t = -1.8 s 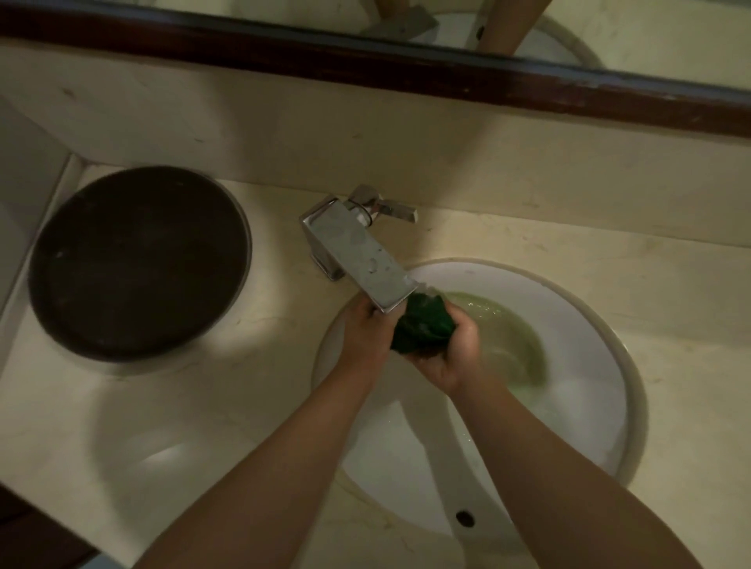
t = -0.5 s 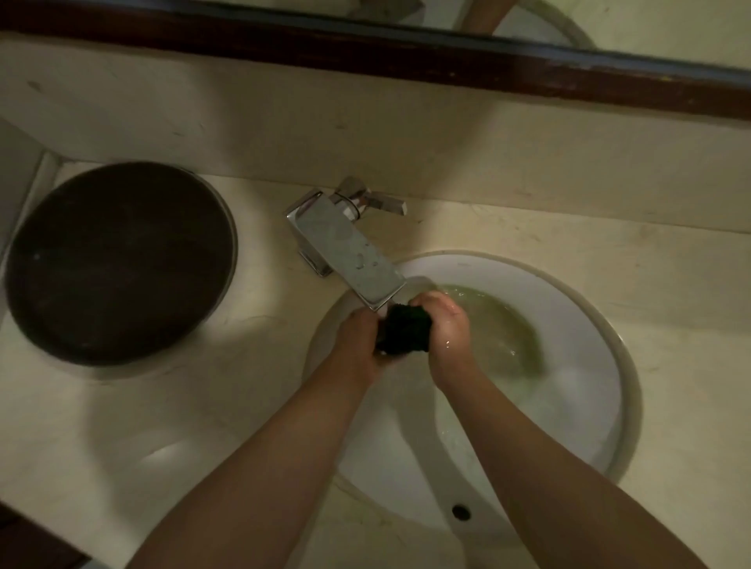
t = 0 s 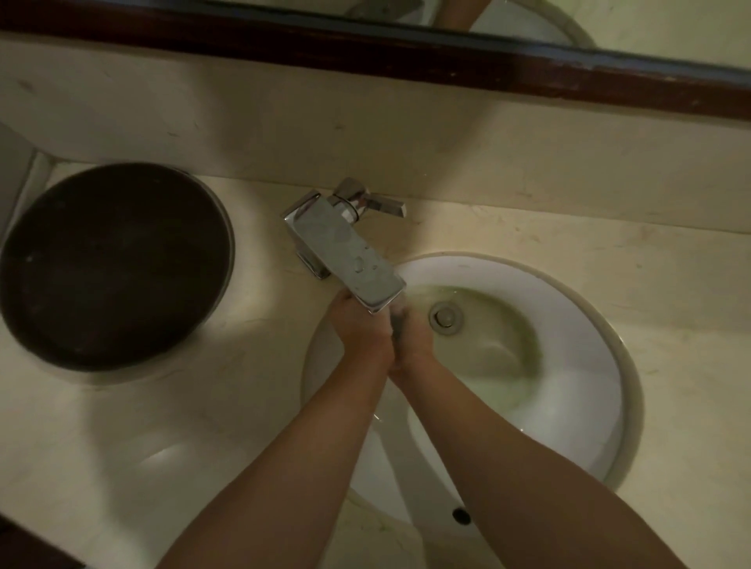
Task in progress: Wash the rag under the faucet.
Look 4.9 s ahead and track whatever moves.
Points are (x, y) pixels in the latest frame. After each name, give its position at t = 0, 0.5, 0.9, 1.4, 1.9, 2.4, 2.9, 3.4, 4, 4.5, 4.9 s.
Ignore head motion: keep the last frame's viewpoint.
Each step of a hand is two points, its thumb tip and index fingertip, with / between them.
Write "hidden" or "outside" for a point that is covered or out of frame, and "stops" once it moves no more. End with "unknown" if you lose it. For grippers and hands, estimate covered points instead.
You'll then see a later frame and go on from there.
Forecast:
dark green rag: (397, 324) (401, 335) (391, 324) (403, 335) (412, 319) (411, 351) (506, 436) (444, 378) (634, 548) (611, 473) (538, 379)
left hand: (375, 296)/(384, 292) (399, 295)/(392, 293) (372, 294)/(382, 290) (375, 288)/(389, 293) (382, 274)/(390, 282) (398, 296)/(401, 306) (496, 347)/(482, 357) (448, 341)/(450, 349) (579, 493)/(623, 440) (526, 393)/(536, 362) (488, 422)/(495, 410)
right hand: (389, 314)/(378, 312) (412, 306)/(392, 316) (393, 300)/(371, 306) (402, 301)/(396, 321) (396, 196)/(378, 198) (446, 230)/(413, 239) (539, 416)/(435, 409) (452, 406)/(456, 393) (567, 543)/(537, 557) (531, 432)/(574, 474) (546, 379)/(541, 357)

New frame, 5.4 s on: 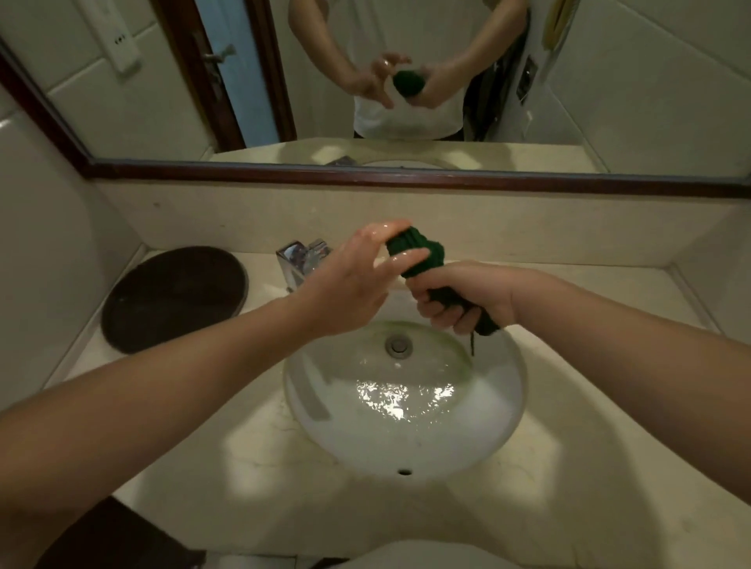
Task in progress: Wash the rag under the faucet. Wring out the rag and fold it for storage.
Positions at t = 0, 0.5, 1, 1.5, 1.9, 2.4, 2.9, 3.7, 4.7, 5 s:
dark green rag: (432, 276) (440, 293) (398, 294) (405, 314) (402, 343) (395, 337) (378, 298) (385, 285) (358, 348) (364, 333)
left hand: (389, 280)/(415, 243) (397, 266)/(398, 259) (386, 301)/(380, 305) (401, 340)/(400, 332) (409, 370)/(400, 362) (390, 325)/(392, 337) (357, 274)/(361, 276) (334, 287)/(341, 281) (368, 269)/(383, 278) (356, 267)/(369, 276)
right hand: (406, 291)/(426, 298) (403, 301)/(428, 287) (407, 300)/(415, 305) (409, 319)/(417, 313) (400, 343)/(410, 338) (399, 336)/(399, 313) (409, 317)/(393, 294) (397, 199)/(386, 211) (380, 282)/(366, 263) (386, 272)/(375, 268)

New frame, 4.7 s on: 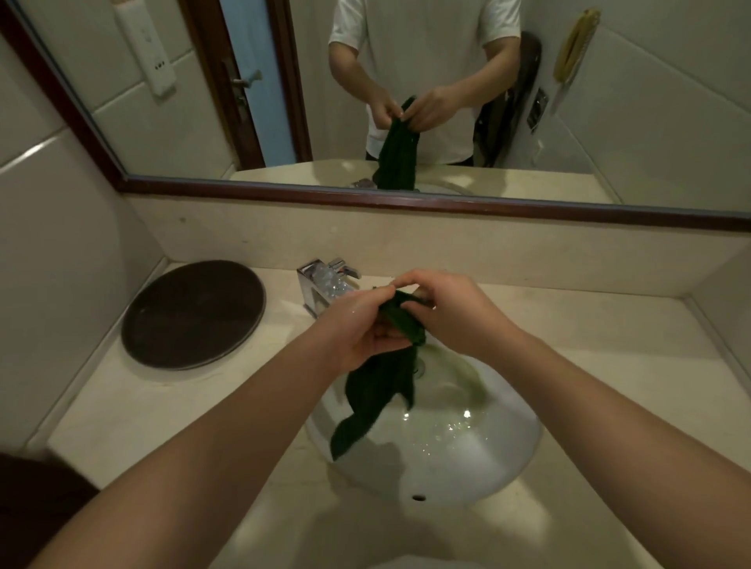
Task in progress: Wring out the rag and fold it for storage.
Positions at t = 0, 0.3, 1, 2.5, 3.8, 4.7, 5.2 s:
dark green rag: (381, 370) (388, 354) (400, 342) (234, 280) (234, 440) (237, 428) (189, 336)
left hand: (393, 291)/(407, 300) (381, 289)/(393, 298) (385, 304)/(386, 285) (166, 255)/(147, 262) (264, 485)/(238, 451) (222, 433)/(219, 443) (166, 316)/(173, 336)
right hand: (405, 304)/(392, 286) (413, 295)/(402, 291) (436, 282)/(418, 279) (317, 241)/(305, 234) (271, 476)/(272, 457) (244, 443)/(240, 407) (197, 352)/(205, 328)

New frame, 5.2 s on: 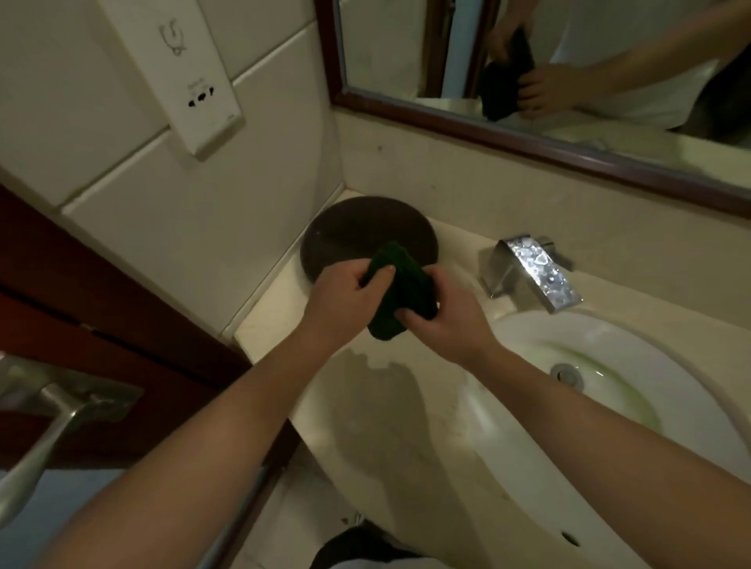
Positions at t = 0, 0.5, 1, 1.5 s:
dark green rag: (400, 291) (380, 313) (393, 319) (402, 287)
left hand: (388, 265)/(391, 288) (361, 255)/(368, 271) (367, 304)/(390, 290) (376, 280)/(388, 269)
right hand: (400, 308)/(410, 283) (421, 293)/(408, 290) (412, 322)/(409, 296) (406, 293)/(421, 285)

